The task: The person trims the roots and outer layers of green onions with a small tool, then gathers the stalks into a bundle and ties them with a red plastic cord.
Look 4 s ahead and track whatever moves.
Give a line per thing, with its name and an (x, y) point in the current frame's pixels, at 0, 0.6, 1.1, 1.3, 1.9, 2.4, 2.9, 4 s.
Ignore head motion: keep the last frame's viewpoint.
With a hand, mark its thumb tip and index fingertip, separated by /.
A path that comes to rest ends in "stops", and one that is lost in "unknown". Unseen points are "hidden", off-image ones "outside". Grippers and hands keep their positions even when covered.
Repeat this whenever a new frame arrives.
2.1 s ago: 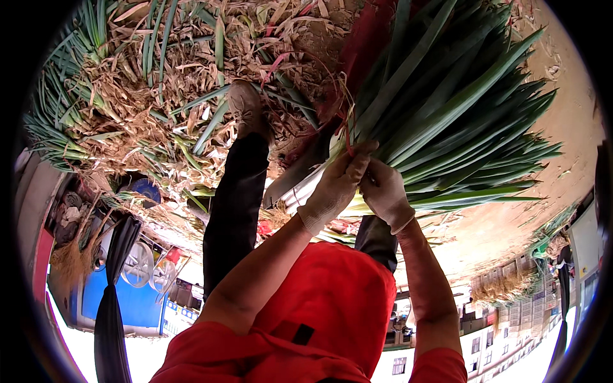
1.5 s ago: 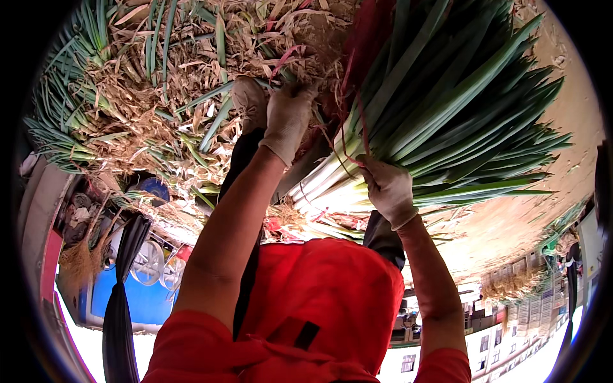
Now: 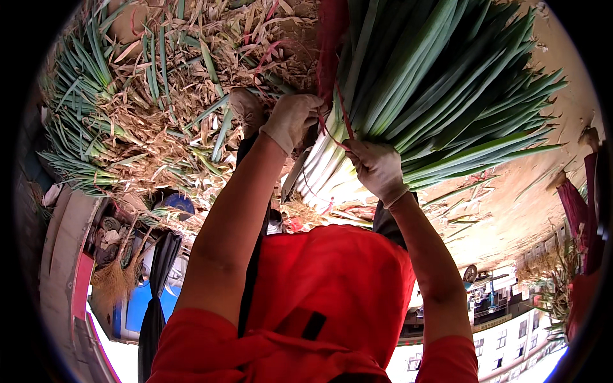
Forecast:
large bundle of green onions: (417, 101) (417, 101) (417, 101) (417, 101) (411, 86) (415, 65) (399, 35) (379, 29)
red plastic cord: (335, 124) outside (495, 120) (495, 121) (503, 80) (505, 67) stops
left hand: (322, 94)/(327, 97) (479, 47)/(503, 74) (501, 164)/(499, 148) (509, 170)/(505, 135) (440, 229)/(449, 218) (427, 135)/(427, 120) (439, 156)/(439, 148) (430, 117)/(427, 101)
right hand: (351, 152)/(348, 147) (436, 180)/(443, 169) (446, 214)/(443, 210) (437, 204)/(430, 200) (421, 154)/(414, 150) (419, 165)/(416, 156) (389, 120)/(389, 112) (439, 163)/(451, 154)

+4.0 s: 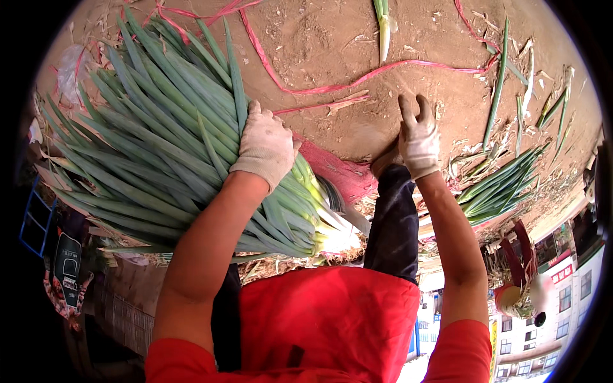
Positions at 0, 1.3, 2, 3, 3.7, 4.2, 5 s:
large bundle of green onions: (201, 158) (200, 175) (223, 155) (262, 151) stops
long red plastic cord: (369, 75) (328, 137) (344, 190) (276, 245) (155, 229) (153, 240) (195, 231)
left hand: (294, 141)/(277, 132) (290, 154)/(272, 150) (318, 196)/(307, 185) (188, 188)/(197, 181) (199, 233)/(204, 223) (203, 245)/(206, 235) (231, 138)/(245, 145)
right hand: (408, 120)/(403, 97) (371, 147)/(367, 142) (375, 210)/(369, 207) (328, 241)/(329, 238) (382, 246)/(378, 245) (293, 263)/(296, 259) (293, 205)/(287, 204)

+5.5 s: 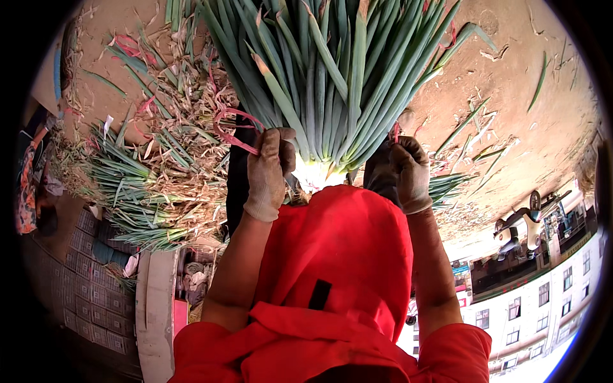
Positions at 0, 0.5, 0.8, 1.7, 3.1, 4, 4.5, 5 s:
long red plastic cord: (238, 131) (311, 149) (329, 154) (332, 179) (307, 182) (277, 173) (276, 164) (257, 165)
left hand: (274, 132)/(290, 138) (332, 167)/(339, 153) (344, 172)/(349, 169) (342, 184)/(348, 175) (313, 209)/(331, 214) (289, 209)/(306, 219) (309, 218)/(316, 194) (231, 141)/(232, 124)
right hand: (396, 145)/(392, 144) (331, 158)/(329, 150) (334, 128)/(340, 112) (411, 18)/(418, 18) (398, 137)/(395, 136) (305, 158)/(297, 152) (289, 179)/(278, 167) (293, 181)/(287, 178)

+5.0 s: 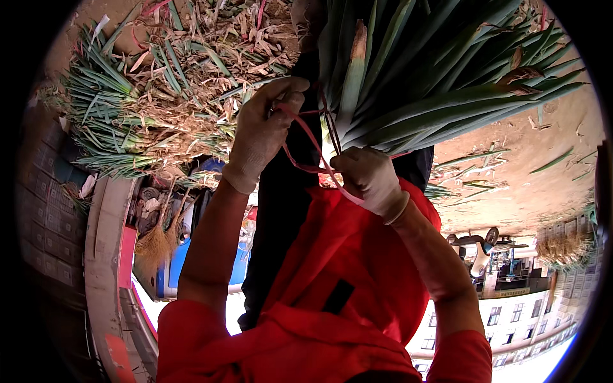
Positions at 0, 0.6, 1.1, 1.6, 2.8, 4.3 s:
long red plastic cord: (314, 144) (326, 159) (325, 148) (319, 145) (345, 128) (351, 126)
left hand: (298, 102)/(309, 79) (327, 131)/(333, 144) (328, 134)/(333, 132) (301, 126)/(330, 119) (313, 96)/(314, 97) (315, 152)/(315, 142)
right hand: (342, 173)/(337, 167) (334, 145)/(336, 143) (333, 180)/(322, 166) (340, 176)/(335, 166) (395, 168)/(392, 165) (370, 145)/(369, 148)

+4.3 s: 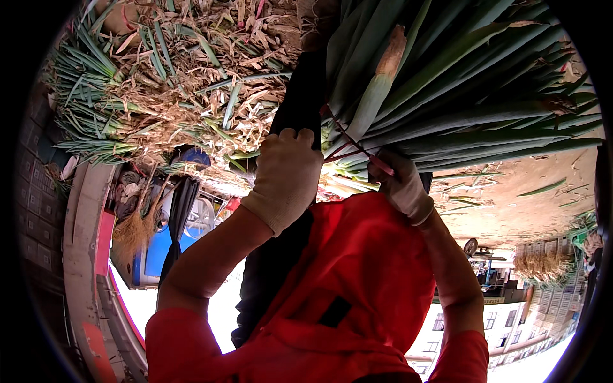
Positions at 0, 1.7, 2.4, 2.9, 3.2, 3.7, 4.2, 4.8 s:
large bundle of green onions: (421, 91) (421, 91) (417, 78) (415, 73) (416, 73) (408, 77) (391, 30) (389, 42)
long red plastic cord: (352, 144) (361, 155) (268, 148) (247, 150) (337, 74) (332, 104) (321, 87) (333, 87)
left hand: (309, 170)/(309, 158) (321, 103)/(331, 114) (331, 79)/(333, 86) (339, 92)/(343, 82) (340, 102)/(337, 89) (328, 108)/(332, 102) (316, 42)/(323, 44) (305, 70)/(310, 85)
right hand: (371, 168)/(370, 171) (392, 195)/(389, 199) (309, 212)/(299, 182) (327, 162)/(318, 148) (347, 131)/(338, 131) (355, 152)/(345, 156) (360, 140)/(350, 137) (373, 133)/(361, 137)

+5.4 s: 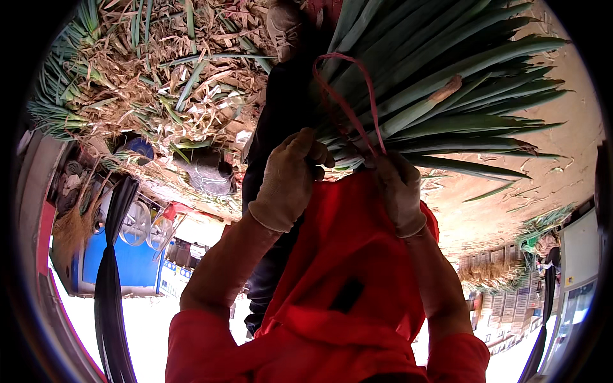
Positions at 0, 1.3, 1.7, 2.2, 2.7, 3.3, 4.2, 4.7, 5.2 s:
large bundle of green onions: (417, 91) (391, 79) (386, 40) (391, 54) (397, 56) (394, 73) (385, 73) (374, 78) (376, 80)
long red plastic cord: (354, 115) (327, 101) (325, 74) (327, 85) (343, 81) (267, 99) (285, 105) (290, 117) (362, 124)
left hand: (307, 135)/(314, 153) (287, 70)/(283, 87) (288, 38)/(287, 52) (290, 43)/(291, 58) (296, 89)/(288, 103) (359, 135)/(357, 148) (367, 119)/(362, 126) (360, 117)/(354, 125) (361, 116)/(355, 130)
right hand: (372, 154)/(363, 159) (363, 150)/(353, 148) (365, 118)/(353, 113) (370, 137)/(361, 129) (376, 116)/(369, 116) (288, 117)/(287, 116) (291, 166)/(294, 146) (347, 157)/(346, 157) (366, 126)/(367, 127)

